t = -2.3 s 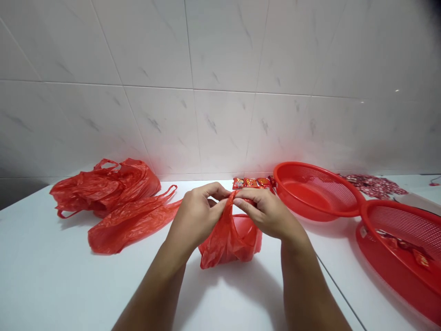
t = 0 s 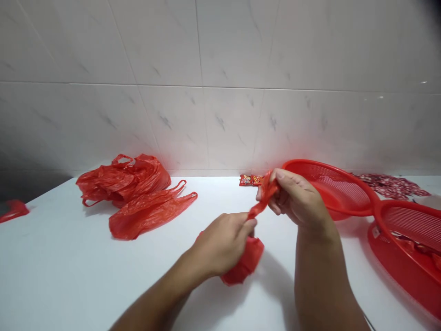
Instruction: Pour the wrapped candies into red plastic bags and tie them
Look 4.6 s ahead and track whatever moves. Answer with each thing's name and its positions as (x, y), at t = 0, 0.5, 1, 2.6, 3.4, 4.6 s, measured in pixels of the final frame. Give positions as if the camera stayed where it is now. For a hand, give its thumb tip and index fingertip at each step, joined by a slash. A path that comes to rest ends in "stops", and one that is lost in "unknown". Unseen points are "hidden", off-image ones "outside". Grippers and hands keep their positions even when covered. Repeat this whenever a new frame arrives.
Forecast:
red plastic bag: (148, 212) (148, 212) (148, 212) (218, 201) (214, 203) (215, 219)
right hand: (275, 171)/(276, 189) (272, 174)/(262, 194) (237, 193)/(237, 206) (237, 202)/(234, 201) (201, 229)/(195, 233) unknown

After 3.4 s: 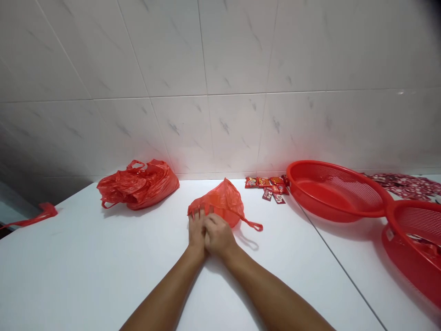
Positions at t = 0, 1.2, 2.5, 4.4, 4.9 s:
red plastic bag: (220, 203) (222, 220) (216, 224) (270, 271) (266, 270)
red plastic colander basket: (416, 245) (416, 245) (416, 245) (416, 245) (391, 208)
bunch of wrapped candies: (426, 246) (426, 246) (426, 246) (426, 246) (371, 212)
left hand: (216, 221)/(217, 211) (219, 231)/(213, 213) (219, 235)/(215, 215) (257, 295)/(252, 244) (252, 288)/(251, 252)

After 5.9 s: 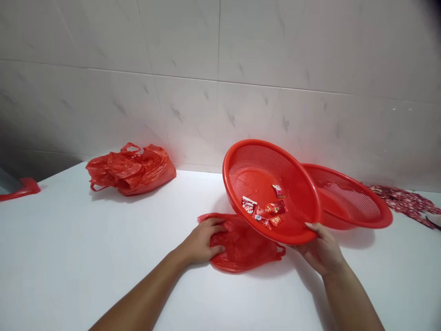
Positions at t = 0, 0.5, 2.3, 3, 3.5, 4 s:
red plastic bag: (241, 248) (242, 250) (241, 239) (240, 235) (245, 233) (242, 230)
red plastic colander basket: (271, 191) (263, 192) (260, 184) (300, 177) (341, 170) (407, 173)
bunch of wrapped candies: (264, 210) (259, 211) (259, 208) (239, 223) stops
left hand: (221, 251)/(229, 232) (222, 248)/(230, 230) (217, 230)/(220, 227) (216, 225)/(216, 228) (215, 229)/(210, 233) (213, 227)/(209, 232)
right hand: (303, 222)/(293, 218) (299, 223)/(287, 219) (278, 226)/(280, 227) unknown

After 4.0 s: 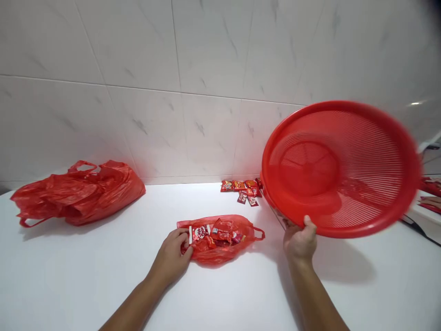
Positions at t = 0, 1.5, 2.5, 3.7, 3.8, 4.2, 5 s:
red plastic bag: (219, 243) (218, 247) (209, 242) (216, 219) (218, 229) (215, 268) (221, 243)
red plastic colander basket: (338, 169) (370, 246) stops
bunch of wrapped candies: (216, 235) (216, 239) (198, 235) hidden hidden hidden hidden
left hand: (189, 246)/(184, 252) (184, 238)/(182, 230) (165, 232)/(168, 236) (186, 180)/(188, 174) (196, 187)/(200, 180) (215, 201)/(226, 195) (218, 209)/(212, 213)
right hand: (307, 216)/(294, 211) (251, 230)/(261, 238) (247, 193)/(248, 198) (247, 173)/(245, 164) (236, 179)/(230, 170) (199, 215)/(208, 225) (215, 187)/(212, 205)

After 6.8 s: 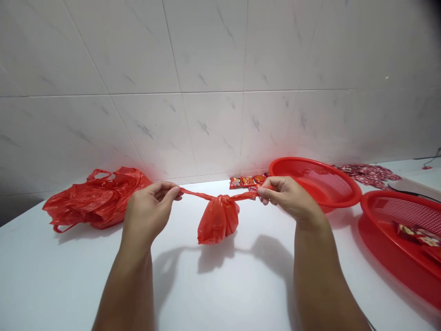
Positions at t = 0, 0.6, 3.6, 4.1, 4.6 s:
red plastic bag: (218, 220) (233, 262) hidden hidden hidden
red plastic bag: hidden hidden (54, 165) (159, 221) (226, 257)
left hand: (181, 189)/(180, 192) (245, 218)/(229, 182) (17, 152)/(105, 180) unknown
right hand: (256, 188)/(264, 198) (242, 191)/(250, 207) unknown

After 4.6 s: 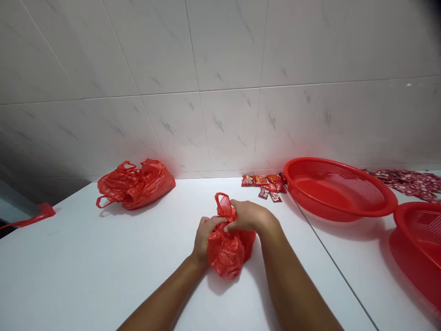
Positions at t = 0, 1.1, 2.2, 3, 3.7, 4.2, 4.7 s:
red plastic bag: (230, 246) (242, 223) (283, 238) (229, 224) (232, 231) (237, 233) (239, 245)
left hand: (223, 232)/(231, 223) (218, 229)/(228, 214) (191, 208)/(189, 201) (234, 240)/(223, 221) (229, 249)/(232, 223) (234, 246)/(234, 220) (235, 239)/(235, 230)

